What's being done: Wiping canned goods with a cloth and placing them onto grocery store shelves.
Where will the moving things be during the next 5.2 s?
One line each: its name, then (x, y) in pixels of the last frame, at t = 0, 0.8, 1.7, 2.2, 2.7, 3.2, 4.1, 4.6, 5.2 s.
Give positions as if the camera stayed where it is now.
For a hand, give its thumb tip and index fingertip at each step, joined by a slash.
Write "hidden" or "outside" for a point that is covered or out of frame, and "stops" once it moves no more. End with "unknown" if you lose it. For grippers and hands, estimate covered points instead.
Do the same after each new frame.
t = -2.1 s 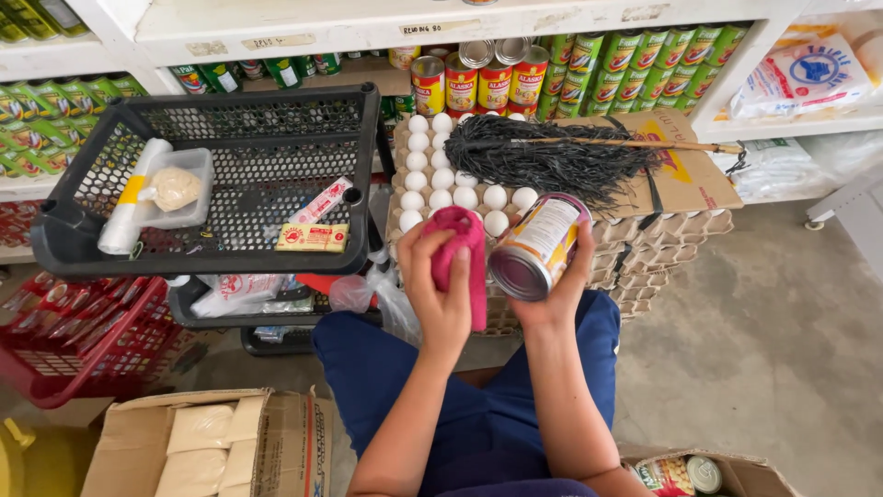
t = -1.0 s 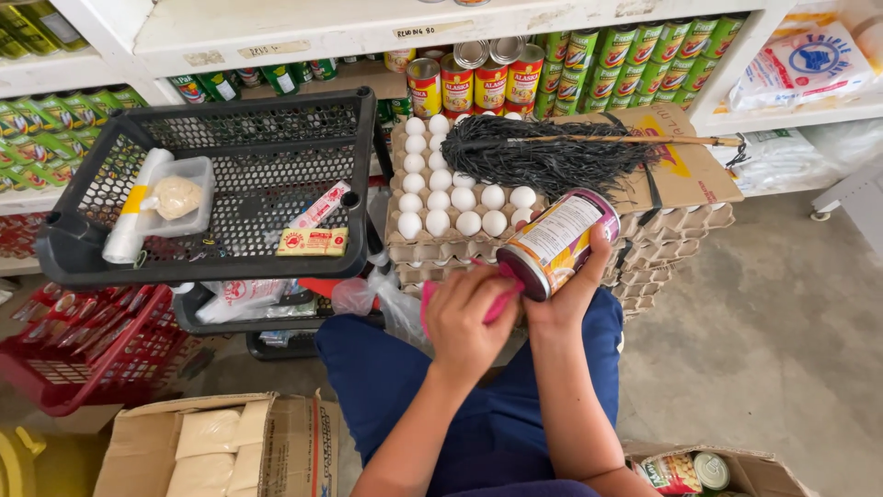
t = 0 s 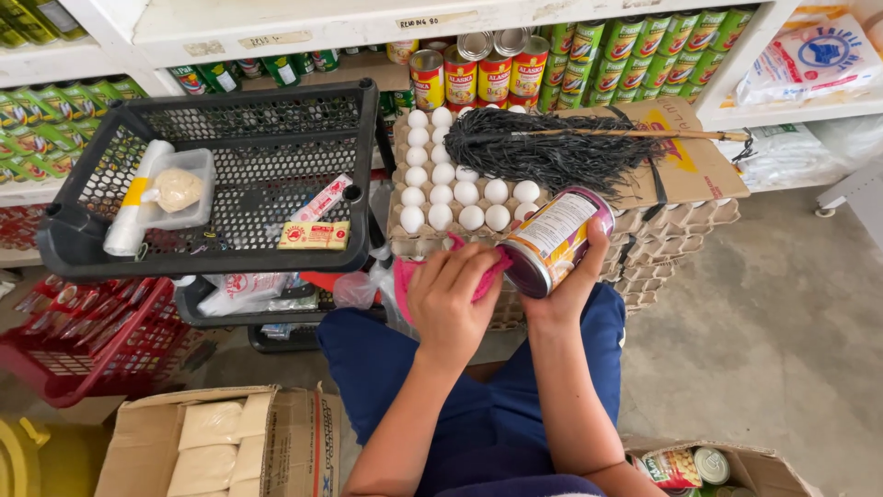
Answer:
pink cloth: (444, 276) (459, 291) (405, 257) (421, 255) (406, 251) (410, 265) (426, 288) (413, 241) (421, 274)
purple Relish cream corn can: (555, 242) (546, 240) (526, 250) (529, 250) (520, 250) (520, 252) (514, 257) (507, 259) (502, 251)
left hand: (496, 270)/(492, 254) (464, 259)/(455, 248) (502, 270)/(498, 258) (503, 272)/(501, 259) (484, 271)/(484, 259) (490, 281)/(489, 268) (497, 285)/(492, 272) (494, 244)/(485, 234) (468, 277)/(466, 261)
right hand: (598, 222)/(561, 201) (559, 239)/(572, 208) (497, 262)/(549, 219) (498, 262)/(550, 215) (488, 265)/(540, 219) (483, 267)/(539, 219) (477, 269)/(525, 226) (472, 269)/(521, 223) (469, 272)/(519, 217)

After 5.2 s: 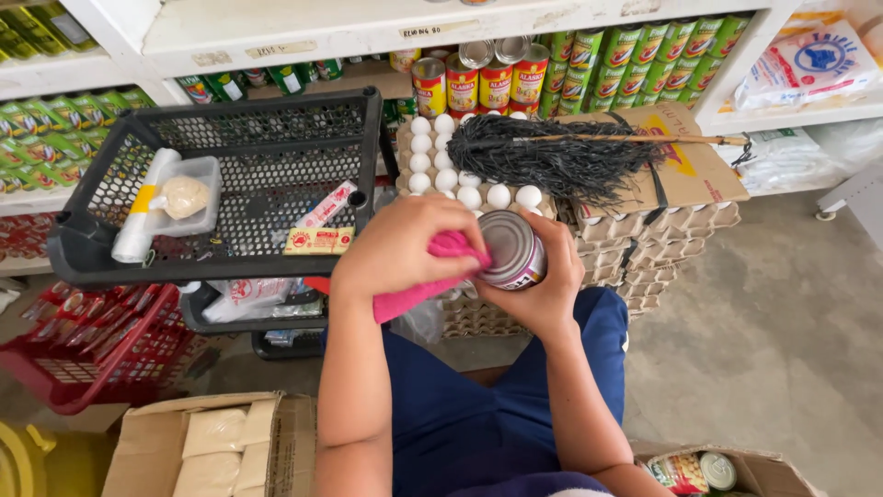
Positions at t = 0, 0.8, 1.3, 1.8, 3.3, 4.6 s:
pink cloth: (430, 272) (491, 251) (475, 247) (437, 263) (452, 278) (467, 189)
purple Relish cream corn can: (509, 250) (534, 240) (514, 266) (524, 259) (476, 255) (501, 261)
left hand: (477, 274)/(475, 259) (536, 265)/(516, 244) (460, 211)/(463, 189) (402, 234)/(444, 221) (426, 232)/(445, 216) (448, 196)/(443, 190)
right hand: (476, 271)/(526, 216) (584, 226)/(544, 208) (569, 229)/(529, 210) (576, 208)/(505, 213) (481, 240)/(487, 209) (546, 219)/(503, 212)

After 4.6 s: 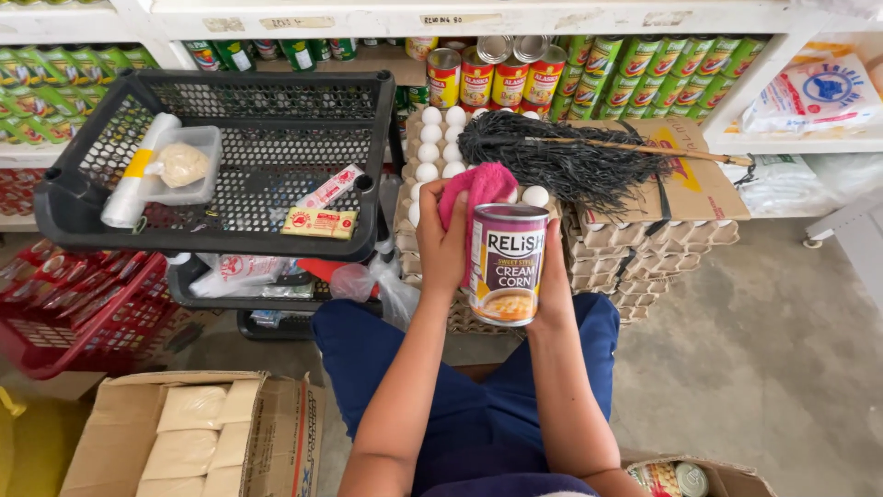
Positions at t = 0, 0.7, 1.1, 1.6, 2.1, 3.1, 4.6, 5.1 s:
pink cloth: (477, 189) (445, 178) (453, 190) stops
purple Relish cream corn can: (506, 264) (576, 244) (558, 236) (498, 70) outside outside hidden hidden
left hand: (461, 194)/(456, 188) (485, 182)/(470, 152) (545, 273)/(538, 208) (514, 123)/(495, 66) outside outside unknown
right hand: (555, 226)/(513, 215) (623, 221)/(569, 198) (614, 208)/(565, 178) (548, 55)/(522, 41) outside outside (799, 388)/(825, 393) outside

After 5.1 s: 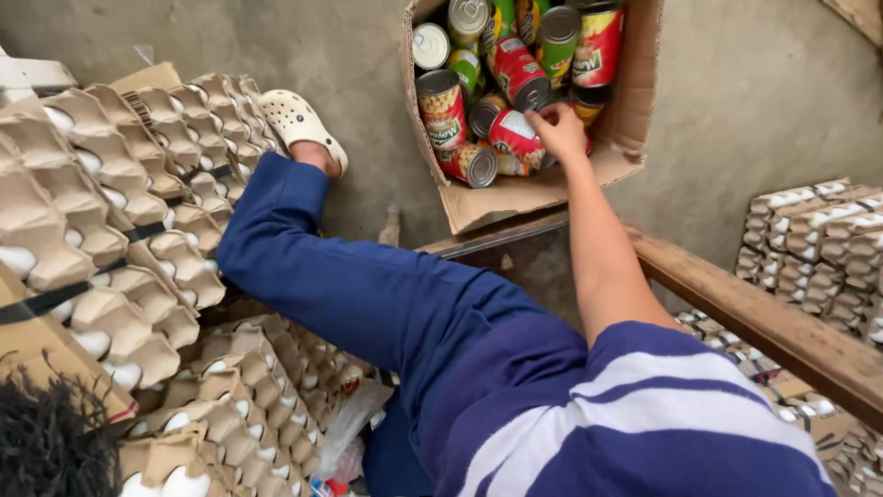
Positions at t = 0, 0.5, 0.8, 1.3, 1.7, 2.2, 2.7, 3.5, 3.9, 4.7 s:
red Mayon chickpea can: (519, 135) (501, 120) (333, 220) outside outside outside outside outside outside outside
right hand: (525, 122)/(543, 115) (501, 158)/(518, 103) (386, 268)/(309, 187) outside outside outside outside outside outside outside

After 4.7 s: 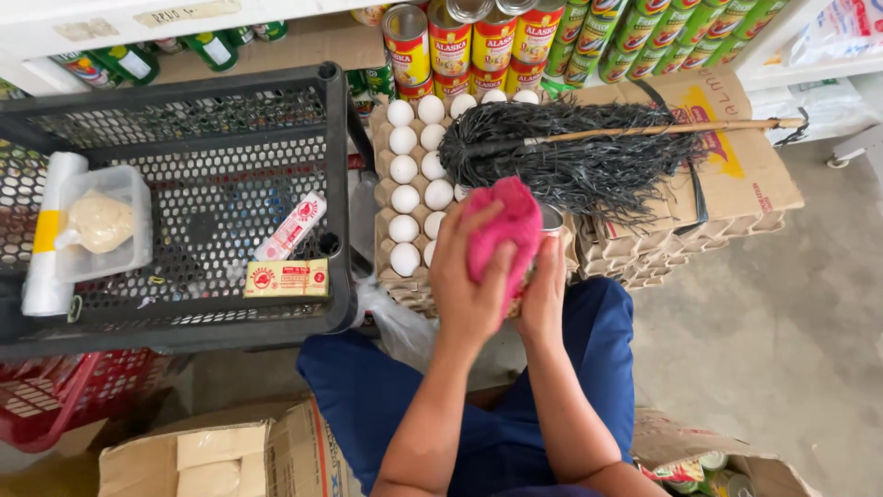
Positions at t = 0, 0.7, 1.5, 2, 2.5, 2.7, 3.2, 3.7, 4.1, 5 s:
pink cloth: (504, 232) (469, 237) (490, 246) (472, 232) (461, 258) (433, 251) (454, 267) (440, 258) (439, 284) (482, 263)
red Mayon chickpea can: (538, 248) (510, 275) (510, 275) (509, 275) (506, 284) (485, 278) (495, 282) (485, 285) (472, 279) (514, 248)
left hand: (510, 245)/(495, 206) (479, 231)/(479, 204) (525, 274)/(490, 226) (470, 230)/(454, 193) (457, 248)/(461, 218) (431, 253)/(435, 224) (465, 274)/(449, 235) (431, 257)/(445, 236) (420, 262)/(454, 238) (501, 285)/(473, 237)
right hand: (532, 257)/(544, 230) (552, 252)/(525, 229) (519, 254)/(518, 227) (560, 243)/(517, 226) (565, 242)/(509, 234) (532, 253)/(494, 236) (520, 251)/(506, 232) (526, 253)/(507, 234) (556, 247)/(527, 244) (518, 254)/(525, 228)

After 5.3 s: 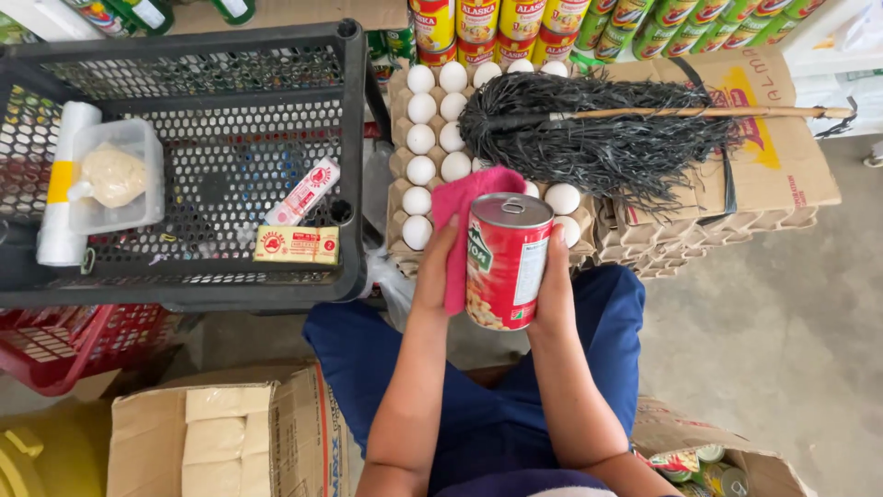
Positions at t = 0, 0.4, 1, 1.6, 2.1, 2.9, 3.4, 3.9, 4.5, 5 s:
pink cloth: (462, 214) (467, 236) (447, 223) (530, 277) (517, 286) (510, 253) (499, 235) (502, 228) (461, 200) (498, 170)
red Mayon chickpea can: (505, 262) (513, 249) (542, 245) (578, 231) (573, 235) (550, 254) (538, 270) (545, 251) (538, 250) (605, 230)
left hand: (452, 218)/(471, 197) (486, 237)/(465, 199) (439, 216)/(430, 186) (537, 296)/(524, 269) (533, 298)/(518, 279) (529, 295)/(539, 256) (524, 275)/(532, 240) (516, 256)/(528, 219) (516, 213)/(522, 180) (508, 212)/(516, 148)
right hand: (559, 231)/(520, 212) (514, 238)/(539, 199) (607, 215)/(522, 195) (620, 223)/(562, 197) (603, 232)/(558, 203) (511, 262)/(548, 208) (501, 283)/(534, 222) (514, 275)/(548, 206) (512, 264)/(549, 208) (598, 233)/(617, 183)

